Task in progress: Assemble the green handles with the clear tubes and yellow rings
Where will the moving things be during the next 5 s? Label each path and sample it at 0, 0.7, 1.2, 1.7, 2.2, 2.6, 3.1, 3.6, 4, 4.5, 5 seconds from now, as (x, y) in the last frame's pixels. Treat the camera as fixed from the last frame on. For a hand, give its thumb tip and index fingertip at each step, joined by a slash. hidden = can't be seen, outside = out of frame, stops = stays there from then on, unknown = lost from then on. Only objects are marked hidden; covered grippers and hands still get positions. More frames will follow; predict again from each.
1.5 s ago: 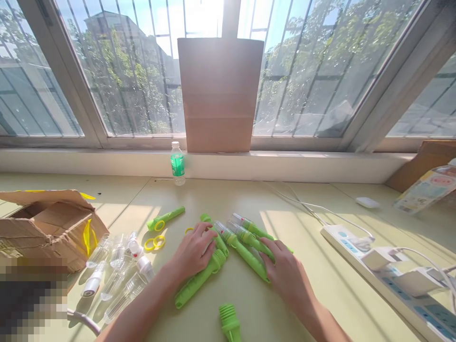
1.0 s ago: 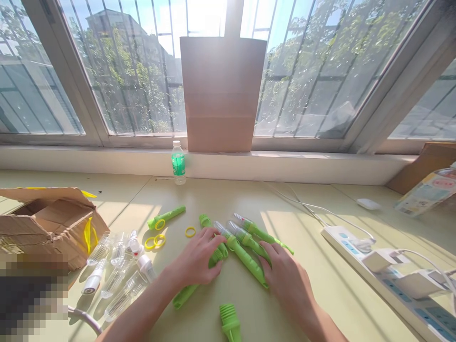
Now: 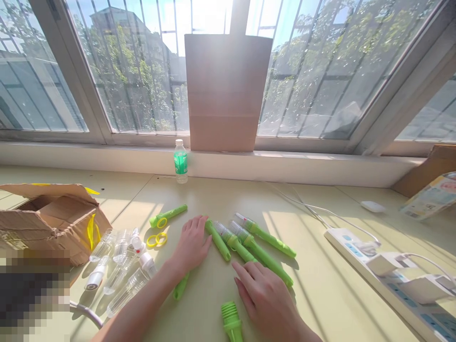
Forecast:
green plastic handle: (218, 240) (228, 267) (231, 269) (230, 268) (230, 266) (229, 269) (232, 269) (237, 263) stops
green plastic handle: (183, 281) (182, 286) (175, 251) stops
yellow ring: (192, 230) (192, 230) (192, 230) hidden hidden hidden (209, 231) (218, 233) (220, 235) (218, 238) (219, 238)
yellow ring: (162, 222) (162, 222) (165, 225) (168, 228) stops
left hand: (209, 236)/(210, 220) (215, 236)/(217, 228) (175, 222)/(179, 222) (197, 230)/(195, 229) (203, 231)/(209, 230) (206, 230)/(208, 225) (210, 231)/(211, 230) (216, 236)/(219, 235) (218, 236)/(222, 238) (222, 239)/(221, 238) (224, 243)/(221, 241)
right hand: (240, 280)/(233, 276) (234, 285)/(229, 265) (241, 288)/(229, 265) (241, 288)/(229, 264) (240, 286)/(230, 267) (242, 288)/(235, 279) (238, 284)/(234, 279) (243, 276)/(237, 265) stops

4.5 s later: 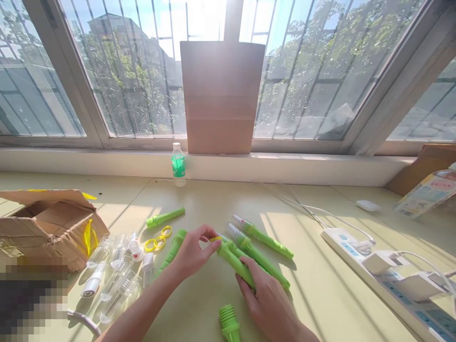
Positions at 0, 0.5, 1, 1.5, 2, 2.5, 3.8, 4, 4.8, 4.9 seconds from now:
left hand: (220, 241)/(219, 240) (222, 245)/(219, 242) (222, 248)/(217, 246) (227, 258)/(216, 244) (229, 259)/(213, 246) (230, 258)/(213, 246) (231, 258)/(215, 244) (231, 257)/(214, 246) (231, 255)/(218, 248) (231, 254)/(217, 249)
right hand: (242, 275)/(238, 264) (242, 278)/(236, 265) (241, 279)/(235, 267) (241, 277)/(236, 263) (241, 276)/(237, 265) (242, 275)/(240, 264) (241, 268)/(238, 270) (241, 266)/(239, 270) stops

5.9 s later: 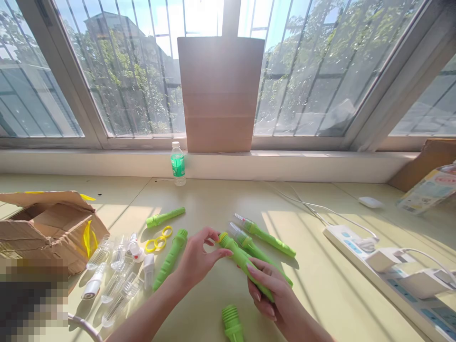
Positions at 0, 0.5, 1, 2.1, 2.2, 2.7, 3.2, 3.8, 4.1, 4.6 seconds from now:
green plastic handle: (247, 266) (249, 268) (248, 270) (250, 277) (250, 277) (253, 277) (254, 279) stops
yellow ring: (223, 237) (225, 237) (226, 241) (228, 245) (229, 245) (233, 243) (234, 246) stops
left hand: (231, 250)/(219, 244) (231, 251)/(219, 248) (234, 261)/(222, 247) (236, 258)/(224, 253) (236, 260)/(225, 252) (234, 259)/(229, 250) (234, 259)/(230, 254) stops
right hand: (245, 262)/(250, 279) (246, 264)/(243, 278) (241, 264)/(243, 281) (244, 261)/(246, 285) (241, 263)/(242, 278) (247, 259)/(247, 283) (241, 266)/(242, 268) (247, 260)/(244, 278) (242, 266)/(246, 273) (240, 266)/(241, 273)

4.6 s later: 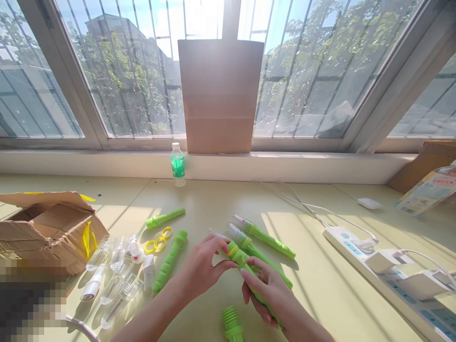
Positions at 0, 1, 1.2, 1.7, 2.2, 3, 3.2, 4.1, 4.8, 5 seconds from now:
right hand: (240, 267)/(241, 275) (245, 259)/(243, 282) (243, 259)/(244, 283) (237, 269)/(240, 272) (240, 268)/(240, 287) (240, 266)/(240, 286) (241, 265)/(241, 288) (239, 269)/(242, 273) (241, 267)/(241, 277) (242, 263)/(246, 289)

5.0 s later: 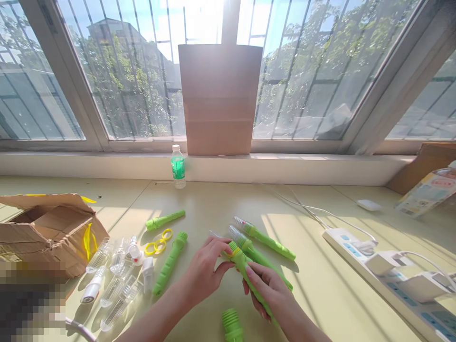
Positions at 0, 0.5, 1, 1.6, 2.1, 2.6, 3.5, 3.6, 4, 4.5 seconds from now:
right hand: (241, 265)/(246, 291) (242, 268)/(240, 276) (240, 270)/(243, 277) (240, 270)/(242, 273) (239, 272)/(244, 271) (238, 272)/(243, 279) (242, 269)/(244, 282) (244, 266)/(244, 286) (241, 269)/(244, 275) (244, 264)/(243, 287)

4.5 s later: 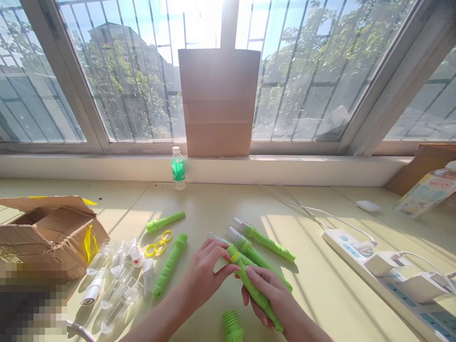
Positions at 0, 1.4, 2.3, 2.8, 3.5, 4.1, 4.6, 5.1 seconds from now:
green plastic handle: (254, 287) (254, 284) (255, 285) (254, 285) (255, 284) (252, 284) (246, 281) (246, 278)
yellow ring: (236, 256) (238, 254) (238, 255) (238, 255) (239, 254) (237, 255) (233, 266) (232, 262)
white light insert with clear tip: (148, 275) (148, 275) (148, 275) (148, 275) (159, 271) (167, 269) (217, 250) (217, 247)
left hand: (236, 266)/(230, 265) (214, 242)/(210, 226) (194, 251)/(195, 257) (143, 268)/(171, 243) (145, 288)/(173, 263) (160, 272)/(171, 270) (222, 249)/(215, 242) (221, 248)/(215, 239)
right hand: (243, 265)/(242, 288) (241, 270)/(241, 262) (240, 269)/(241, 261) (241, 271)/(242, 260) (242, 270)/(242, 260) (239, 273)/(236, 269) (238, 282)/(229, 278) (238, 278)/(237, 276)

